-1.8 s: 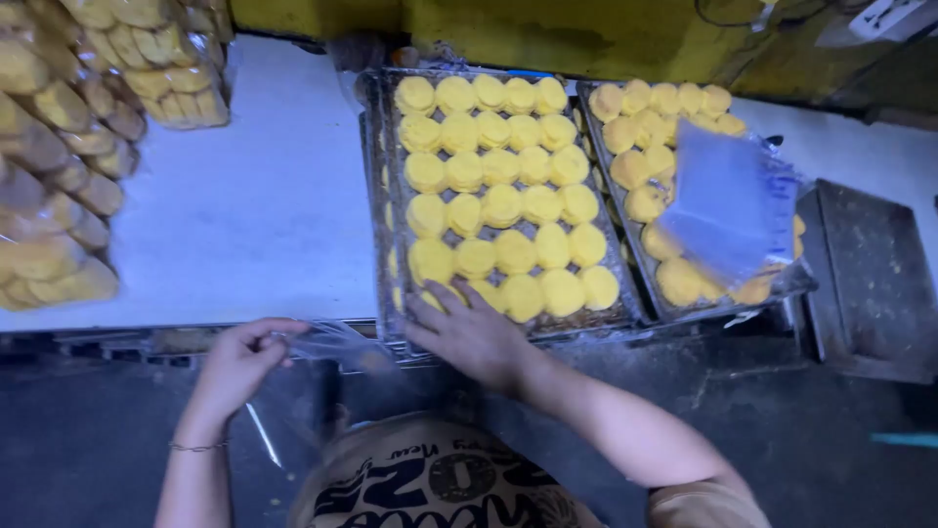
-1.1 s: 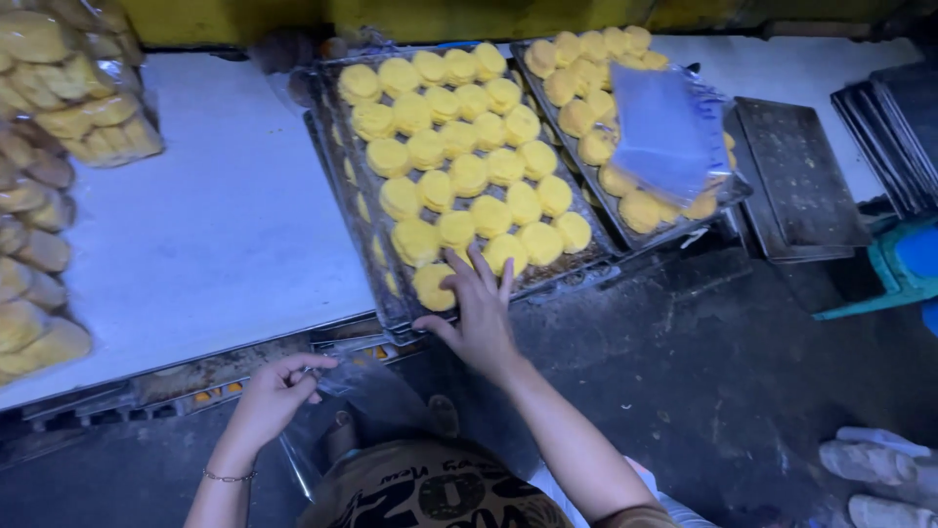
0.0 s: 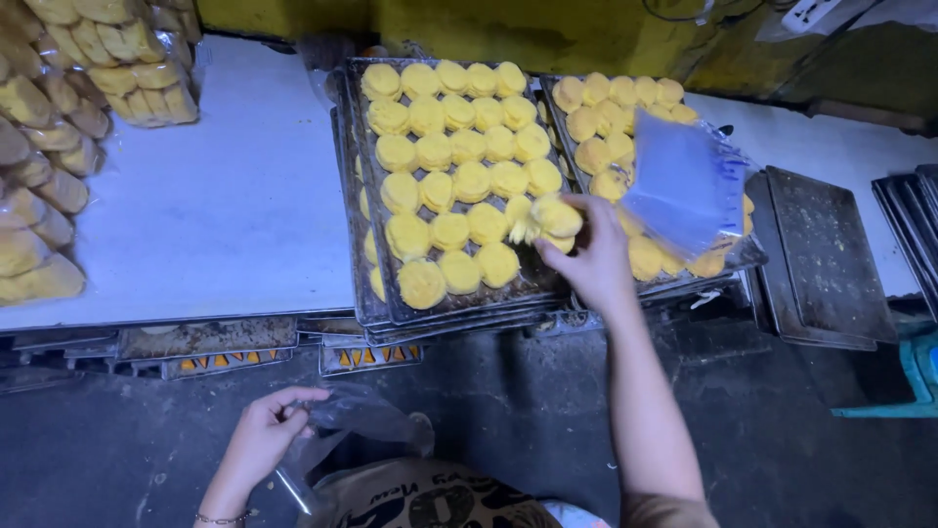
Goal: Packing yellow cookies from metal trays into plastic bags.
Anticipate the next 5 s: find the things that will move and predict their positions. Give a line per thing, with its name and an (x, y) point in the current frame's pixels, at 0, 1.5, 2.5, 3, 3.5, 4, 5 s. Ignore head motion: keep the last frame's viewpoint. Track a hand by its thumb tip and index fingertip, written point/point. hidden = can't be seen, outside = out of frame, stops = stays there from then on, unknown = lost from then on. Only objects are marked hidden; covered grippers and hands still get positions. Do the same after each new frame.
clear plastic bag: (359, 415) hidden (296, 262) (169, 234) (129, 100) stops
clear plastic bag: hidden hidden hidden hidden hidden (264, 290) (314, 329)
handful of yellow cookies: (545, 221) hidden (283, 265) hidden hidden hidden hidden
handful of yellow cookies: (406, 214) (406, 214) (383, 175) (157, 231) hidden hidden hidden
handful of yellow cookies: hidden hidden hidden hidden hidden (499, 181) (556, 193)
left hand: (302, 409)/(326, 391) (254, 283)/(292, 252) (252, 263)/(285, 215) (107, 213)/(141, 218) (59, 297)/(68, 308) (220, 277)/(226, 289) (261, 325)/(289, 317)
right hand: (539, 243)/(561, 202) (274, 277)/(273, 271) (379, 188)/(391, 114) (164, 209)/(177, 189) (126, 84)/(137, 93) (312, 258)/(325, 281) (562, 204)/(549, 187)

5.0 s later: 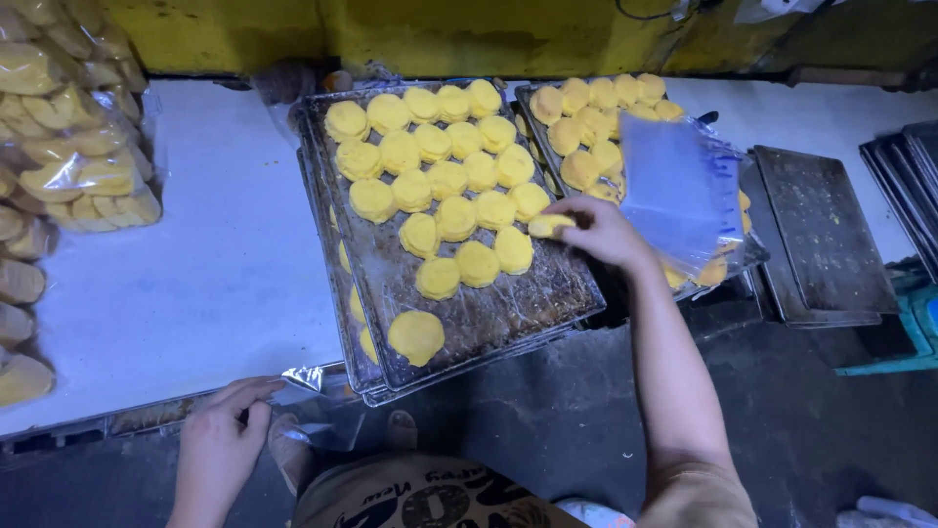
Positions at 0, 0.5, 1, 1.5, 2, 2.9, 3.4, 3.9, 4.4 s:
clear plastic bag: (312, 396) (299, 390) (272, 365) (264, 345) (255, 323) (260, 298) (140, 286) (67, 232) (72, 229)
handful of yellow cookies: (551, 226) (521, 224) (387, 328) (298, 320) (202, 311) (219, 299) hidden hidden hidden
handful of yellow cookies: (428, 257) (428, 257) (428, 257) (428, 257) (416, 249) (300, 238) (157, 288) hidden hidden
left hand: (254, 403)/(284, 386) (244, 391)/(277, 380) (219, 355)/(260, 332) (225, 359)/(265, 315) (234, 341)/(274, 290) (229, 306)/(257, 253) (89, 266)/(119, 272) (74, 230)/(87, 232) (391, 203)/(403, 156)
right hand: (558, 231)/(542, 213) (520, 243)/(532, 197) (415, 371)/(415, 318) (272, 351)/(270, 353) (384, 267)/(396, 209) (267, 291)/(309, 211) (170, 280)/(185, 265) (190, 324)/(181, 313) (646, 200)/(652, 209)

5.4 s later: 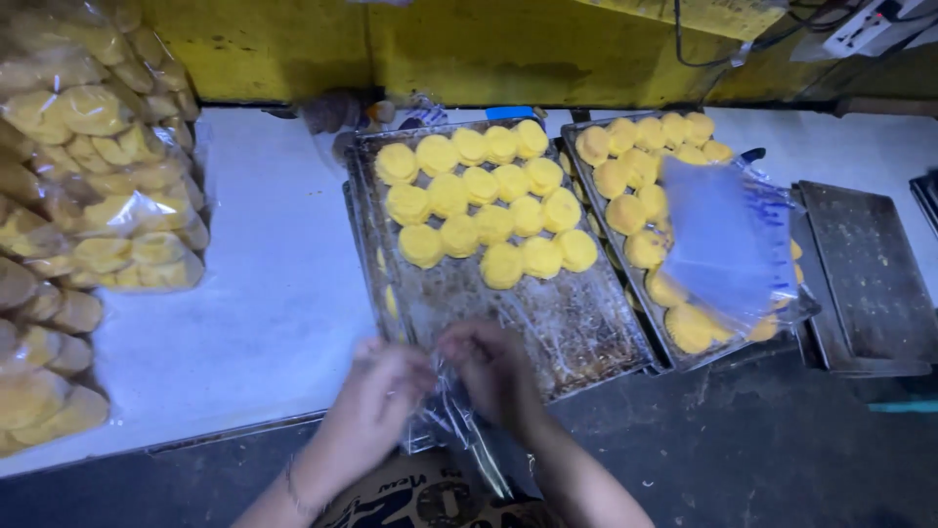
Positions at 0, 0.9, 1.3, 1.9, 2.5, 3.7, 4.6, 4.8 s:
clear plastic bag: (451, 403) (351, 364) (393, 382) (387, 408) (369, 382) (416, 346) (333, 379) (285, 386)
round yellow cookie: (501, 265) (478, 301) (474, 311) (474, 311) (474, 311) hidden hidden hidden
handful of yellow cookies: (558, 254) (558, 254) (553, 231) (570, 194) (537, 232) (420, 323) (335, 368) (296, 375)
handful of yellow cookies: hidden hidden hidden (437, 238) (437, 238) (437, 238) (437, 238) (420, 249)
left hand: (415, 374)/(429, 384) (311, 367)/(335, 350) (337, 389)/(359, 370) (327, 411)/(352, 395) (320, 380)/(360, 368) (413, 264)/(405, 286) (286, 336)/(301, 321) (268, 354)/(295, 330)
right hand: (447, 343)/(438, 352) (471, 319)/(488, 290) (549, 237)/(546, 213) (571, 209)/(580, 176) (523, 267)/(564, 197) (443, 336)/(404, 296) (387, 339)/(352, 326) (457, 261)/(397, 245)

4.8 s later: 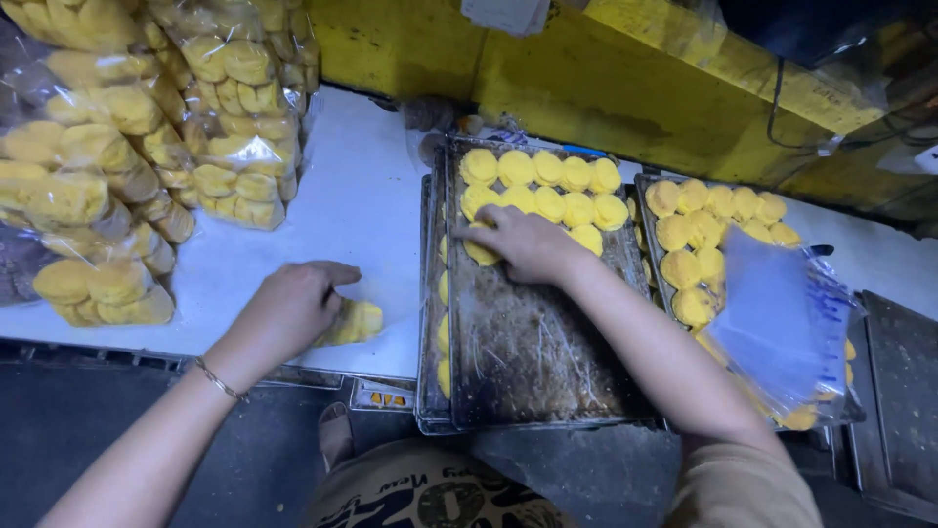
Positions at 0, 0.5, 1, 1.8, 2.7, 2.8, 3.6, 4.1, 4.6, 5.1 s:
clear plastic bag: (349, 320) (293, 281) (299, 268) (210, 216) (206, 229) stops
clear plastic bag: hidden hidden hidden hidden (624, 354) (587, 382) (358, 316) (349, 325) (384, 347) (375, 365)
handful of yellow cookies: (352, 320) (298, 284) hidden hidden hidden hidden hidden hidden hidden hidden
handful of yellow cookies: (484, 245) (496, 226) (320, 262) hidden hidden hidden hidden hidden hidden hidden
round browned yellow cookie: hidden hidden (478, 207) (478, 207) (478, 207) (478, 207) (478, 207) (474, 272) (476, 280) (476, 280)
handful of yellow cookies: hidden hidden (566, 245) (566, 245) (566, 245) (566, 245) (566, 245) (566, 245) (596, 225) (549, 196)
left hand: (331, 296)/(357, 284) (270, 286)/(303, 257) (299, 275)/(331, 232) (207, 215)/(203, 213) (594, 373)/(607, 365) (552, 377)/(577, 356) (333, 286)/(341, 280) (306, 299)/(330, 300) (338, 337)/(364, 327) (330, 366)/(354, 351)
right hand: (514, 265)/(463, 236) (520, 250)/(478, 214) (322, 294)/(306, 276) (398, 323)/(399, 318) (596, 362)/(669, 338) (559, 388)/(588, 359) (411, 310)/(405, 313) (469, 269)/(480, 262) (596, 215)/(607, 198) (536, 213)/(553, 182)

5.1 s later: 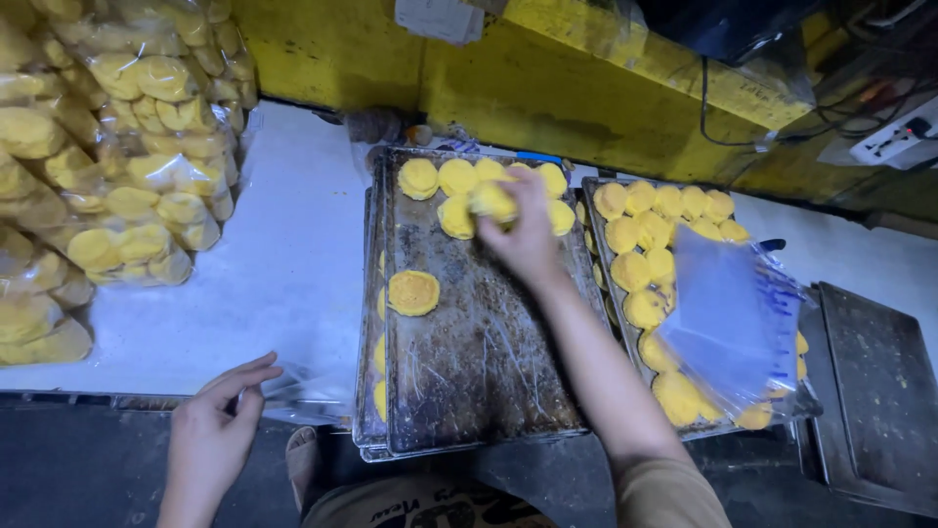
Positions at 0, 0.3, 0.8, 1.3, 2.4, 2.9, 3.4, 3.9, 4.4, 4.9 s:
clear plastic bag: (308, 389) (307, 373) (319, 322) hidden (284, 333) (234, 331) (169, 315) (136, 292) (129, 293) (121, 294)
clear plastic bag: hidden hidden hidden hidden hidden hidden hidden hidden (717, 312) (557, 321)
round browned yellow cookie: (413, 292) (413, 292) (358, 274) hidden hidden hidden hidden hidden hidden hidden
handful of yellow cookies: (492, 202) (481, 189) (393, 258) hidden (283, 342) hidden hidden hidden hidden hidden
handful of yellow cookies: (437, 177) (437, 177) (437, 177) (437, 177) (306, 219) (221, 324) hidden hidden hidden hidden
left hand: (256, 393)/(284, 375) (256, 369)/(287, 349) (296, 307)/(328, 287) (276, 307)/(313, 267) (239, 328)/(270, 274) (198, 296)/(222, 271) (127, 300)/(152, 309) (114, 299)/(143, 293) (211, 292)/(181, 232) (515, 335)/(546, 301)
right hand: (480, 220)/(495, 187) (471, 195)/(495, 160) (369, 295)/(417, 231) (305, 325)/(277, 308) (315, 284)/(341, 166) (271, 335)/(222, 303) (174, 316)/(197, 297) (176, 327)/(167, 310) (680, 322)/(706, 302) (541, 322)/(531, 319)

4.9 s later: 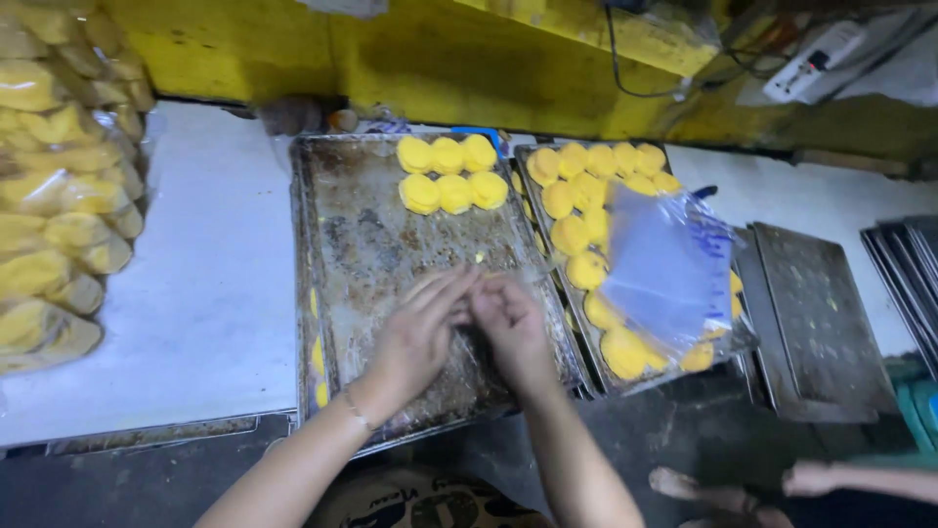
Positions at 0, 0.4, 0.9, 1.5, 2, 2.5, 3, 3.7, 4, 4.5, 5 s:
clear plastic bag: (491, 293) (350, 340) (252, 357) (224, 347) (246, 380) (248, 397) (213, 374) (356, 356) (364, 330) (342, 301) (378, 310)
round browned yellow cookie: (419, 194) (419, 194) (419, 194) (419, 187) (404, 223) (404, 223) (404, 223) (374, 318) hidden hidden hidden
handful of yellow cookies: (471, 192) (471, 192) (471, 192) (471, 192) (454, 186) (512, 132) (453, 138) (352, 288) (365, 268) (310, 290) hidden
left hand: (453, 313)/(475, 275) (322, 330)/(338, 332) (242, 358)/(251, 358) (176, 333)/(207, 315) (179, 385)/(207, 359) (179, 410)/(210, 382) (131, 375)/(176, 344) (340, 294)/(374, 284) (339, 272)/(380, 251) (390, 279)/(436, 222) (366, 259)/(400, 237)
right hand: (474, 296)/(466, 296) (359, 335)/(356, 327) (251, 318)/(249, 317) (402, 207)/(432, 175) (430, 203)/(456, 169) (499, 143)/(523, 118) (467, 162)/(467, 113) (372, 322)/(351, 274) (372, 295)/(362, 254) (403, 298)/(408, 296) (378, 290)/(380, 293)

